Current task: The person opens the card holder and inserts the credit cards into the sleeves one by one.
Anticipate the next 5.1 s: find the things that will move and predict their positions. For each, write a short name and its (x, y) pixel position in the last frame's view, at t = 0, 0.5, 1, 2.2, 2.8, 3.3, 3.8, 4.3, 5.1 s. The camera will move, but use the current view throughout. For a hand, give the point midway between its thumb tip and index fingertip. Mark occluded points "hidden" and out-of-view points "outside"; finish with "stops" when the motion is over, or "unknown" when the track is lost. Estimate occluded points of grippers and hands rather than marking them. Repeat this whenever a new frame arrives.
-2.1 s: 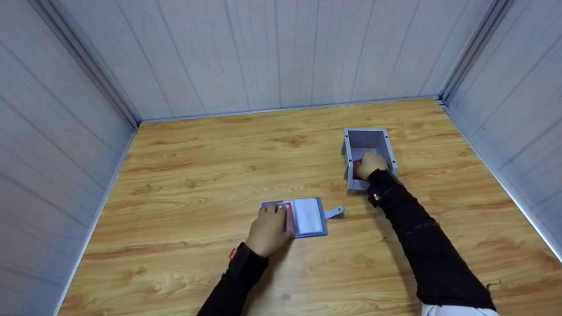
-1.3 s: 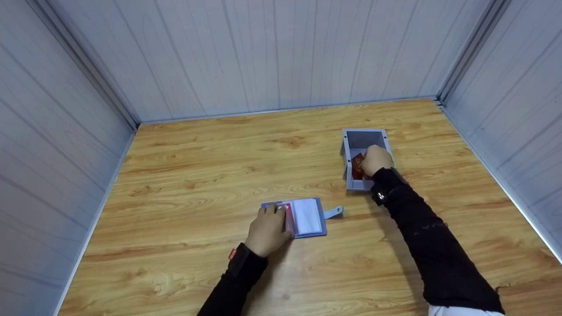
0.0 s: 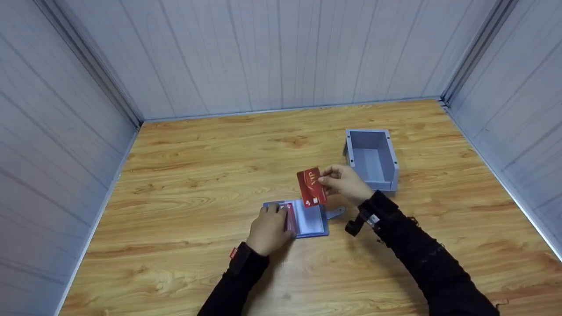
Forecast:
red VIP card: (311, 187) (305, 206) (307, 207) (307, 209) (288, 207) (287, 215) (290, 217) (292, 215) (297, 216)
left hand: (286, 220) (287, 220) (286, 220) (297, 204) (278, 198) (274, 202) (278, 206) (280, 202) (285, 207)
right hand: (317, 177) (309, 197) (311, 198) (312, 201) (311, 199) (318, 204) (319, 209) stops

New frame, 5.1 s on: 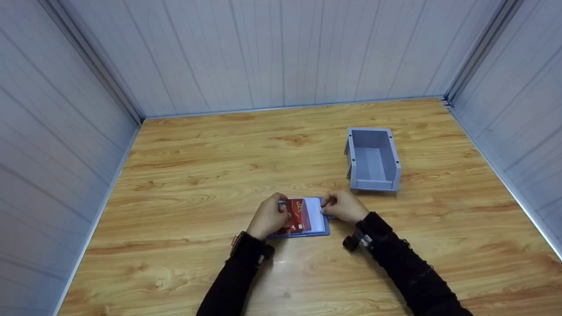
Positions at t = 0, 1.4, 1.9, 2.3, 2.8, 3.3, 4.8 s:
red VIP card: (297, 215) (308, 215) (308, 216) (308, 216) (308, 216) (308, 216) hidden
left hand: (285, 205) (288, 201) (269, 201) (269, 200) (277, 197) (290, 198) (310, 216)

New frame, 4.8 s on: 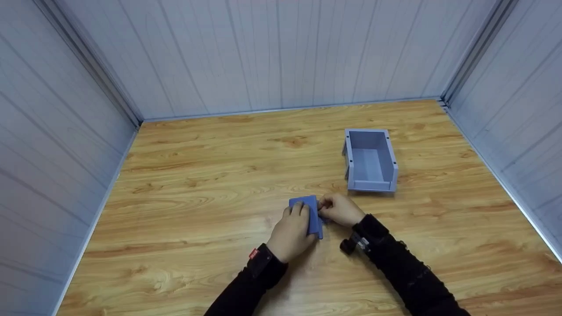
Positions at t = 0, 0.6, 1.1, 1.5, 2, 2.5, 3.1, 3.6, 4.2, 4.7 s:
right hand: (317, 210) (318, 211) (326, 212) (329, 215) (333, 215) (318, 211) (309, 215) (306, 214) stops

